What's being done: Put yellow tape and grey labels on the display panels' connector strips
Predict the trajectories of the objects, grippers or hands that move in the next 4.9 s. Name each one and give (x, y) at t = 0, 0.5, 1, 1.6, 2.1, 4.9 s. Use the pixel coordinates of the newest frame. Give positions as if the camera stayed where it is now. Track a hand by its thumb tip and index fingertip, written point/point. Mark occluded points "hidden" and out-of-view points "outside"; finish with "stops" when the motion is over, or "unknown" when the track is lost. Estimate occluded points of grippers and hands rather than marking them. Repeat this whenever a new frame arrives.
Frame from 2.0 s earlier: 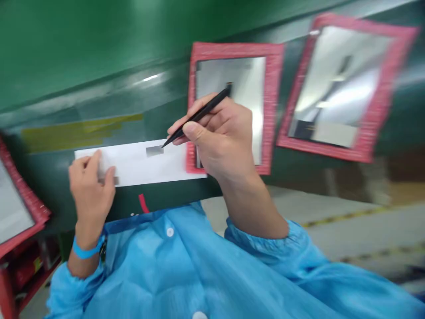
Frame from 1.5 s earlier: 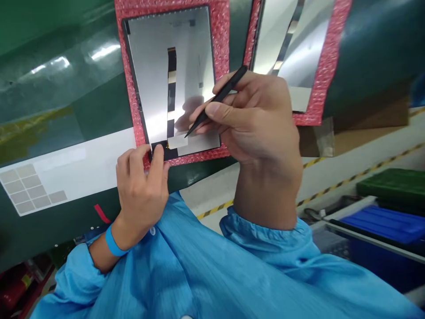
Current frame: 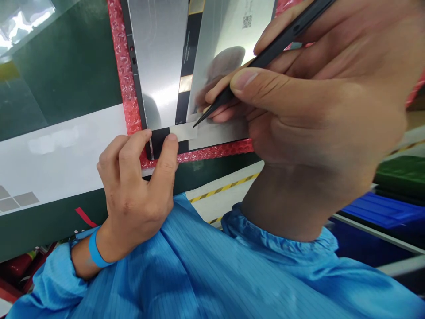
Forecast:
black tweezers: (266, 58) (269, 55) (284, 39) (316, 35) (334, 45) hidden
grey label: (183, 131) (183, 131) (183, 130) (181, 131) (175, 134) hidden
left hand: (169, 163)/(180, 142) (170, 164)/(180, 137) (163, 166)/(174, 131) (165, 166)/(170, 132) (195, 173)/(186, 126) (286, 85)/(309, 25)
right hand: (219, 75)/(247, 66) (215, 73)/(250, 78) (217, 73)/(260, 49) (245, 74)/(285, 40) (269, 76)/(297, 52) unknown

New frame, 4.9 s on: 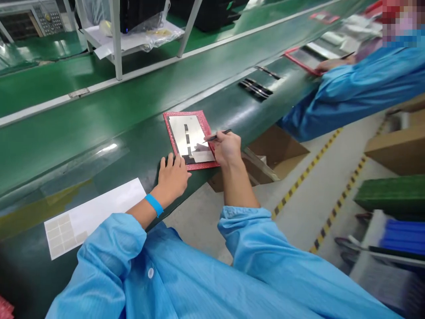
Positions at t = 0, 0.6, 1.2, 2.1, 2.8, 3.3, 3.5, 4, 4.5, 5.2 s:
black tweezers: hidden (190, 157) (106, 173) (108, 172) (109, 172) (117, 166) (145, 157) (164, 167) stops
display panel on pink bubble wrap: (191, 139) (155, 163) (149, 164) stops
small yellow tape piece: hidden hidden (100, 191) (104, 192) (104, 191) (108, 185) (134, 177) (154, 186) stops
left hand: (188, 170)/(184, 157) (153, 207)/(148, 189) (107, 210)/(101, 198) (105, 209)/(103, 199) (109, 197)/(101, 187) (107, 196)/(99, 186) (102, 197)/(96, 185) (151, 203)/(152, 192) stops

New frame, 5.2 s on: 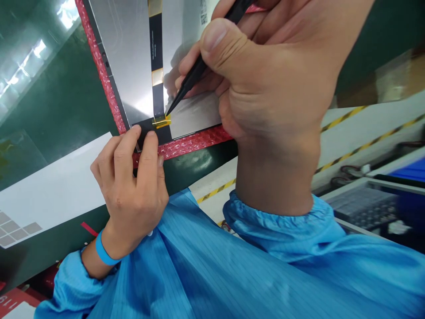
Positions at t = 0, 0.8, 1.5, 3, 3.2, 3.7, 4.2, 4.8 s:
black tweezers: (211, 50) (217, 47) (245, 40) (62, 182) (35, 221) (37, 221) (33, 224) (25, 236)
small yellow tape piece: (162, 121) (164, 121) (168, 130) stops
grey label: (32, 229) (32, 229) (32, 229) (32, 229) (32, 229) (32, 229) (32, 229) (40, 254)
left hand: (155, 160)/(153, 135) (164, 156)/(161, 123) (162, 157)/(159, 122) (74, 218)/(43, 208) (68, 227)/(48, 213) (55, 232)/(53, 213) (53, 231)/(56, 210) (63, 226)/(59, 206)
right hand: (186, 25)/(214, 42) (193, 23)/(217, 55) (232, 27)/(256, 24) (29, 201)/(71, 170) (16, 226)/(39, 212) (24, 228)/(45, 214) (17, 231)/(41, 216) (8, 243)/(37, 230)

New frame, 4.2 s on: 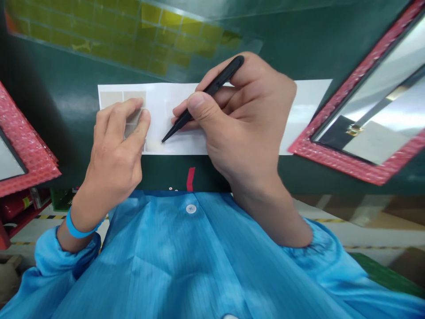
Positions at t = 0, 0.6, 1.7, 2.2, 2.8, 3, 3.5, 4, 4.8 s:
black tweezers: (203, 98) (206, 101) hidden outside outside outside outside outside outside
grey label: (155, 146) (157, 146) (404, 104) (392, 110) (414, 109) (423, 108) (404, 111) (383, 114) (387, 111)
left hand: (142, 139)/(158, 118) (150, 141)/(170, 115) (197, 125)/(216, 93) (333, 126)/(369, 105) (329, 127)/(384, 107) (327, 129)/(387, 107) (329, 128)/(376, 106) (326, 130)/(371, 109) (327, 131)/(383, 111)
right hand: (183, 91)/(202, 99) (179, 93)/(205, 110) unknown

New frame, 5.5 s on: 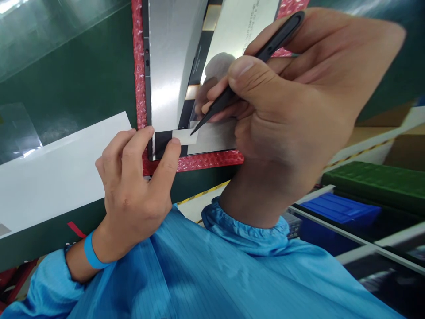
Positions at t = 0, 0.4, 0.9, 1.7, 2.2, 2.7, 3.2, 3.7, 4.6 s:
black tweezers: (248, 73) (248, 73) (250, 71) (280, 62) (275, 60) (283, 66) (265, 64) (298, 112) (307, 131)
grey label: (185, 137) (184, 137) (184, 136) (175, 130) (175, 130) (175, 130) (175, 130) (173, 133) (172, 135)
left hand: (158, 162)/(177, 143) (159, 162)/(177, 142) (157, 161)/(176, 136) (162, 162)/(176, 132) (162, 163)/(168, 132) (158, 154)/(163, 123) (159, 154)/(166, 123) (158, 156)/(165, 123) (154, 155)/(167, 121)
right hand: (220, 66)/(243, 62) (222, 64)/(247, 60) (221, 66)/(241, 63) (265, 49)/(293, 49) (264, 40)/(295, 46) (298, 43)/(284, 47) (252, 40)/(265, 52) (274, 108)/(290, 106) (244, 134)/(266, 147)

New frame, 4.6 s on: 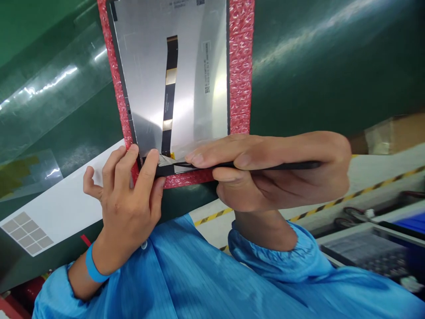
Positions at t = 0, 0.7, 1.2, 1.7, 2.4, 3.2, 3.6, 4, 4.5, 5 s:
black tweezers: (246, 165) (249, 163) (251, 146) (257, 123) (249, 113) (248, 94) (236, 73) (219, 43) outside outside
display panel on pink bubble wrap: (174, 84) (174, 84) (174, 84) (174, 84) (174, 84) (186, 112) outside outside outside outside
grey label: (166, 160) (166, 161) (167, 159) (168, 158) hidden hidden outside hidden hidden hidden
left hand: (153, 178)/(158, 152) (154, 178)/(157, 153) (155, 178)/(156, 155) (145, 182)/(174, 154) (188, 185)/(180, 148) (189, 75)/(167, 81) outside outside outside outside
right hand: (204, 166)/(222, 176) (209, 164)/(229, 169) (224, 147)/(249, 136) (241, 110)/(258, 115) (267, 90)/(274, 96) (284, 47)/(265, 72) unknown

